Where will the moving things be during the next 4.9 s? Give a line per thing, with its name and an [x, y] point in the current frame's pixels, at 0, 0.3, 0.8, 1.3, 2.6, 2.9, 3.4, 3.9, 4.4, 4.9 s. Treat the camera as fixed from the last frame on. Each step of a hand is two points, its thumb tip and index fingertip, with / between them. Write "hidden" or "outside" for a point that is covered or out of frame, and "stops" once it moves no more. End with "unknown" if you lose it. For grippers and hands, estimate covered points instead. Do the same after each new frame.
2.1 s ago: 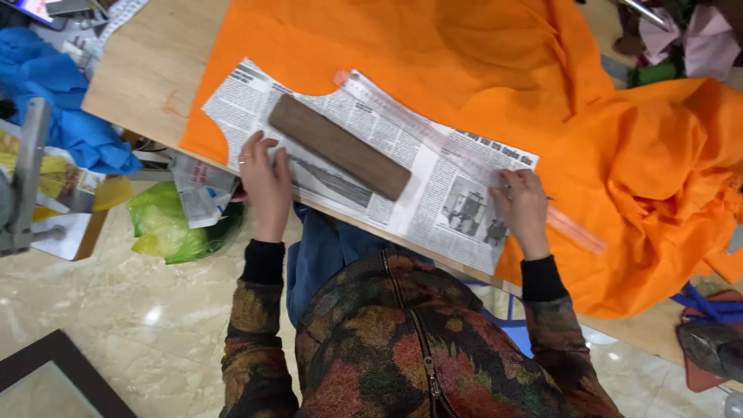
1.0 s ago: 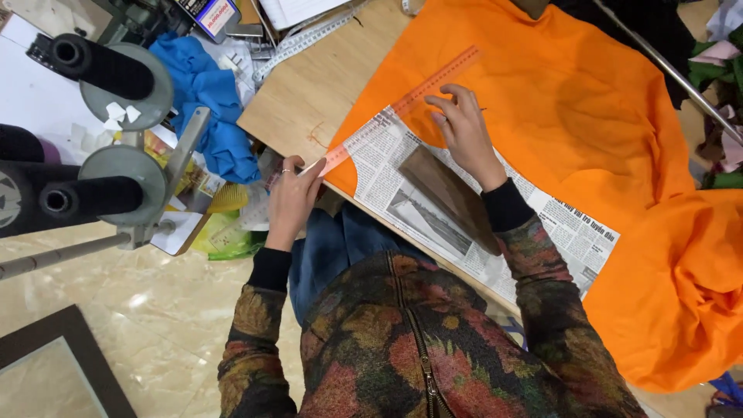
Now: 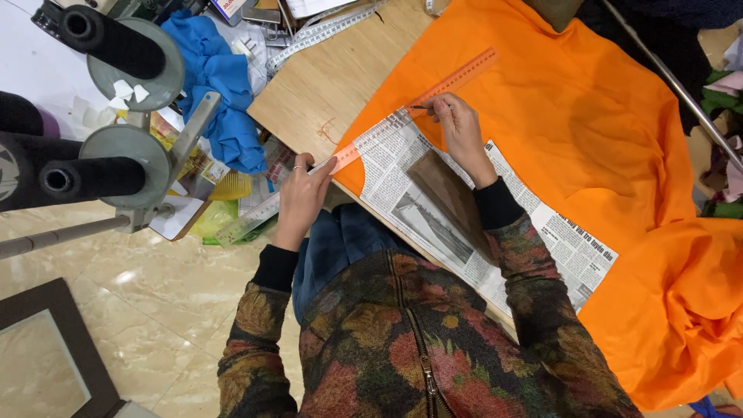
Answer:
long translucent orange ruler: [361, 143] [362, 142] [361, 144] [359, 146] [360, 144] [359, 144] [358, 144] [357, 147] [358, 145] [383, 136]
short dark pencil: [423, 107] [422, 105] [408, 110] [369, 129] [412, 97] [377, 119] [414, 94] [362, 129] [378, 120] [507, 114]
right hand: [437, 97]/[422, 104] [435, 97]/[421, 103] [417, 107]/[410, 107] [367, 123]/[365, 127] [414, 85]/[411, 92] [374, 112]/[376, 116] [417, 80]/[418, 88] [359, 119]/[358, 126] [377, 111]/[378, 115] [449, 121]/[444, 95]

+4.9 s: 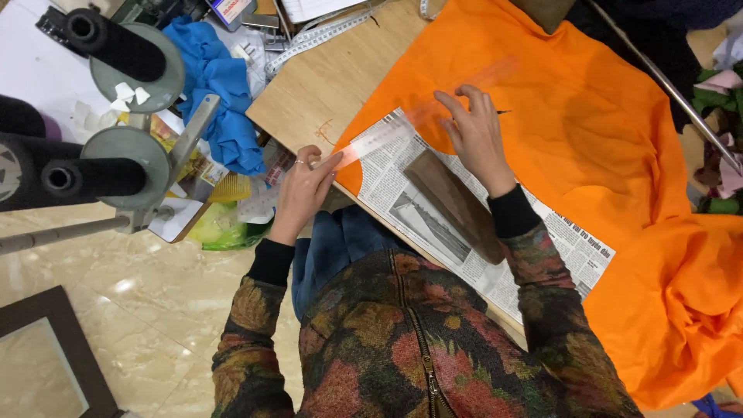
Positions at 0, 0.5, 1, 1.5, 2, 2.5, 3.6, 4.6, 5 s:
long translucent orange ruler: [378, 136] [507, 159] [536, 199] stops
short dark pencil: [499, 113] [479, 112] [461, 111] [445, 111] [418, 107] [418, 105] [418, 107] [427, 123] [436, 130]
left hand: [333, 172]/[341, 154] [411, 141]/[417, 126] [409, 149]/[412, 129] [412, 154]/[408, 121] [411, 154]/[406, 124] [412, 154]/[407, 125] [411, 154]/[407, 125] [411, 152]/[412, 133] [411, 151]/[412, 132]
right hand: [444, 120]/[437, 95] [529, 187]/[543, 172] [558, 236]/[573, 230] [442, 112]/[439, 107] [417, 103]/[416, 106] [415, 101]/[414, 105] [416, 103]/[417, 107] [425, 119]/[426, 125] [433, 124]/[435, 130]

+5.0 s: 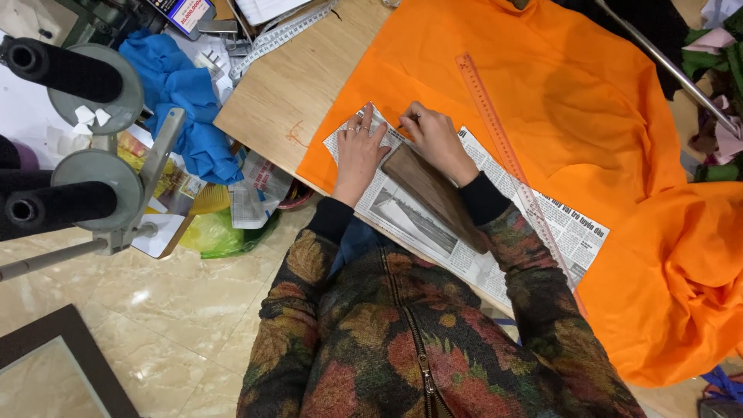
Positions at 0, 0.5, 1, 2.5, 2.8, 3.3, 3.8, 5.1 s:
short dark pencil: [405, 123] [407, 124] [409, 127] [430, 138] [453, 138] [445, 142] [450, 142] [464, 139]
left hand: [386, 146]/[385, 126] [388, 145]/[392, 137] [387, 145]/[392, 136] [375, 145]/[397, 141] [409, 144]/[411, 132] [453, 194]/[431, 167] [454, 194]/[433, 167] [471, 197]/[456, 170]
right hand: [402, 118]/[405, 123] [404, 119]/[406, 124] [407, 123]/[410, 128] [425, 135]/[428, 138] [452, 134]/[453, 135] [443, 141]/[445, 142] [446, 141]/[450, 143] [456, 141]/[458, 141]

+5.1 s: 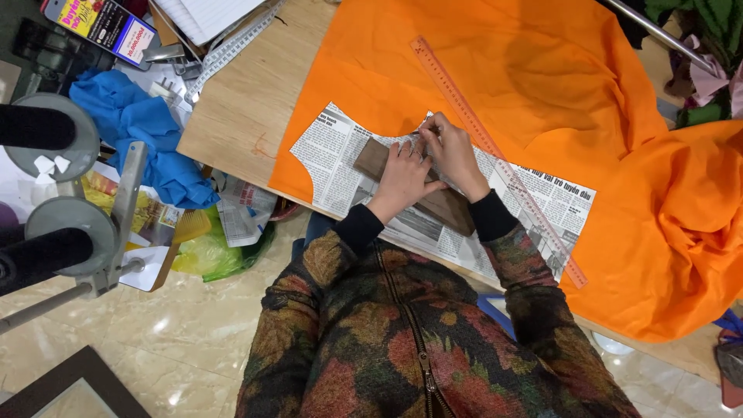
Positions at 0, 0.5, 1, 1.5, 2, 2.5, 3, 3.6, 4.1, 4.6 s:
short dark pencil: [428, 128] [433, 126] [436, 123] [440, 119] [442, 117] [446, 112] [447, 112] [452, 103] [447, 113] [447, 111]
left hand: [447, 184]/[430, 159] [457, 178]/[438, 152] [456, 177]/[438, 151] [458, 171]/[441, 145] stops
right hand: [420, 131]/[423, 131] [432, 123]/[433, 126] [434, 120]/[435, 124] [439, 116]/[439, 119] [440, 114]/[441, 118] [443, 109]/[444, 113] [443, 111]/[444, 115] [452, 101]/[451, 104] [445, 110]/[445, 114] [448, 107]/[448, 111]

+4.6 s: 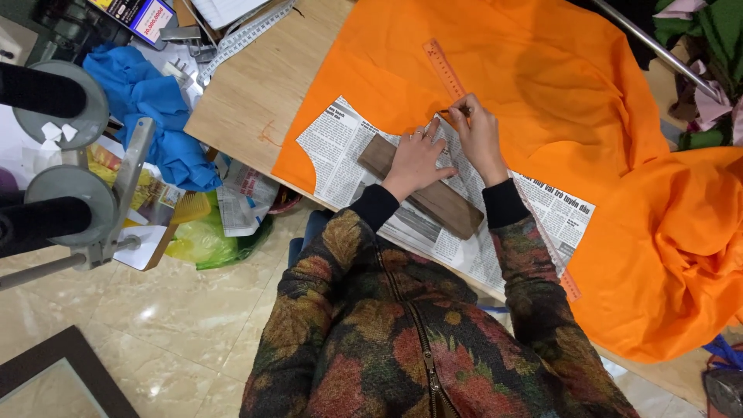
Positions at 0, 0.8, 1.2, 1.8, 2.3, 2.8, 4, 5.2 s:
short dark pencil: [452, 111] [415, 105] [315, 169] [310, 186] [311, 187] [313, 174] [312, 185] [307, 161]
left hand: [459, 170]/[443, 141] [427, 175]/[416, 163] [371, 216]/[359, 197] [366, 216]/[356, 196] [366, 215]/[356, 193] [367, 216]/[354, 195] [368, 218]/[354, 191] [368, 216]/[346, 187]
right hand: [452, 107]/[452, 112] [415, 102]/[414, 103] [315, 169]/[316, 167] [307, 188]/[309, 185] [311, 188]/[311, 185] [310, 176]/[314, 173] [311, 183]/[312, 181] [304, 164]/[309, 160]

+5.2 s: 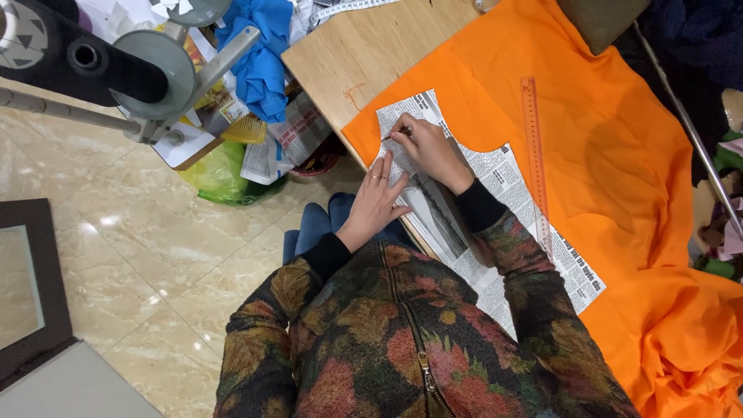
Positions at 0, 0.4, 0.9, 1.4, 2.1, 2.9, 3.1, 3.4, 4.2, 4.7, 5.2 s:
short dark pencil: [394, 135] [394, 132] [392, 132] [394, 129] [389, 116] [388, 111] [388, 117] [387, 111] stops
left hand: [412, 210]/[406, 175] [417, 202]/[406, 166] [426, 188]/[411, 152] [425, 188]/[411, 152] [427, 187]/[413, 142] [426, 187]/[411, 133] [427, 189]/[411, 135] [426, 187]/[412, 133] [425, 190]/[407, 146] [430, 193]/[411, 134] [425, 187]/[409, 124]
right hand: [390, 135]/[395, 134] [389, 133]/[395, 132] [388, 133]/[393, 133] [389, 130]/[394, 129] [388, 117]/[391, 117] [384, 112]/[388, 113] [386, 117]/[390, 118] [382, 112]/[388, 112] stops

